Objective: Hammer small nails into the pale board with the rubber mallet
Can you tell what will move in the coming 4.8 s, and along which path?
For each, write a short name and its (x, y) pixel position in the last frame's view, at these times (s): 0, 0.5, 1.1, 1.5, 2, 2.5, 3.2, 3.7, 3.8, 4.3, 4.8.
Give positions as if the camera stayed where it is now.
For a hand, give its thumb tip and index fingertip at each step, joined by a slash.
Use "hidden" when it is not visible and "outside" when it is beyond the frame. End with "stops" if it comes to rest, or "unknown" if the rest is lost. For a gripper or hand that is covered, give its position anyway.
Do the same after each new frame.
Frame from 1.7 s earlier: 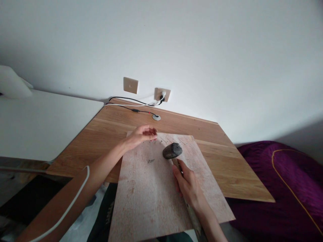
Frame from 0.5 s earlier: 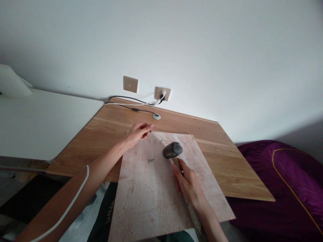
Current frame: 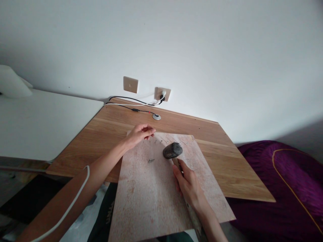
left hand: (157, 129)/(152, 133) (153, 123)/(147, 133) (158, 134)/(153, 137) (159, 136)/(149, 138) (159, 135)/(153, 138) (159, 135)/(151, 137) (160, 139)/(151, 139) (158, 131)/(152, 139) (157, 129)/(149, 139) (156, 128)/(147, 135) (158, 135)/(148, 143)

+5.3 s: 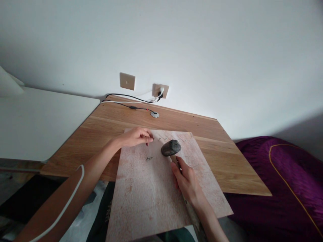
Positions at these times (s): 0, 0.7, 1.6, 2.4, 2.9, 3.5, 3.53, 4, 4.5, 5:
small metal nail: (149, 158) (149, 158) (149, 158) (149, 158) (149, 158) (149, 158) (149, 158) (149, 158) (148, 148) (147, 139)
left hand: (154, 142)/(149, 144) (153, 143)/(153, 140) (153, 141)/(150, 139) (153, 139)/(151, 136) (152, 133)/(155, 132) (153, 136)/(150, 133) (153, 136)/(149, 134) (154, 137)/(154, 139) (148, 161)/(151, 163) (148, 156)/(153, 158)

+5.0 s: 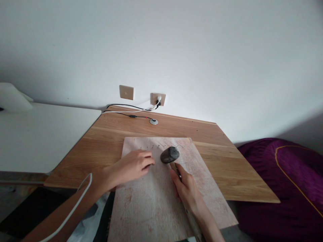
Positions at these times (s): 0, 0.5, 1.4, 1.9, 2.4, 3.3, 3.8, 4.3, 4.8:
rubber mallet: (172, 163) (172, 163) (172, 163) (172, 163) (172, 163) (173, 164) (164, 148) (159, 147) (162, 144)
small metal nail: (147, 146) (146, 138) (147, 143) (148, 143) (149, 145) stops
left hand: (147, 164)/(152, 166) (146, 142)/(148, 137) (145, 146)/(148, 143) (148, 146)/(149, 144) (150, 145)/(151, 145) (147, 148)/(147, 148) (147, 148)/(147, 147) stops
right hand: (171, 169)/(168, 171) (171, 169)/(169, 172) (171, 170)/(169, 173) (171, 170)/(169, 172) (171, 170)/(169, 171) (171, 173)/(170, 167) (161, 156)/(162, 152) (156, 155)/(157, 151) (156, 157)/(157, 148)

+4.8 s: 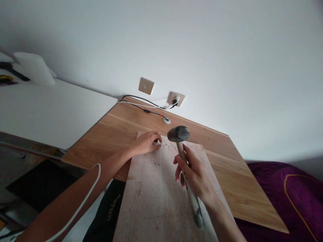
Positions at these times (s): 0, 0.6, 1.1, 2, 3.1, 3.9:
rubber mallet: (180, 146) (179, 147) (174, 147) (170, 149) (177, 164) (183, 141)
left hand: (160, 146)/(161, 143) (161, 146)/(160, 143) (160, 149)/(163, 139) (161, 149)/(162, 140) (159, 143)/(157, 145) (161, 151)/(162, 136)
right hand: (174, 157)/(173, 148) (174, 155)/(173, 149) (171, 157)/(170, 149) (168, 156)/(168, 159) (185, 187)/(179, 174) (184, 158)/(179, 159)

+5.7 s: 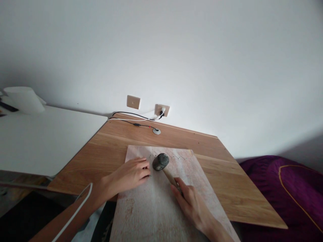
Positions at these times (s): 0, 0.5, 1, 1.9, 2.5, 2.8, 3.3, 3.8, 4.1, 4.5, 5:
small metal nail: (147, 170) (146, 161) (145, 154) (146, 153) (146, 154) stops
left hand: (149, 177)/(148, 181) (140, 155)/(141, 159) (144, 154)/(144, 157) (146, 154)/(147, 156) (145, 155)/(146, 155) (144, 156)/(146, 155) (144, 156)/(145, 155) (141, 154)/(142, 155) (142, 154)/(142, 156) stops

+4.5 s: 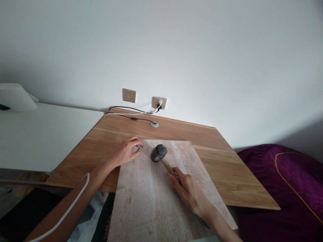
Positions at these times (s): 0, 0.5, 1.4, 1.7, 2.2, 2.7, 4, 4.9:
rubber mallet: (164, 161) (164, 161) (164, 162) (164, 162) (164, 161) (153, 151) (159, 150) (162, 145)
left hand: (139, 148)/(141, 150) (139, 150)/(141, 150) (140, 149)/(144, 147) (141, 149)/(143, 147) (141, 150)/(144, 146) (142, 153)/(144, 140) stops
right hand: (171, 176)/(169, 172) (172, 177)/(169, 171) (171, 177)/(169, 171) (171, 176)/(169, 172) (170, 174)/(169, 171) (158, 163)/(157, 164) (162, 161)/(161, 162) (164, 157)/(163, 160)

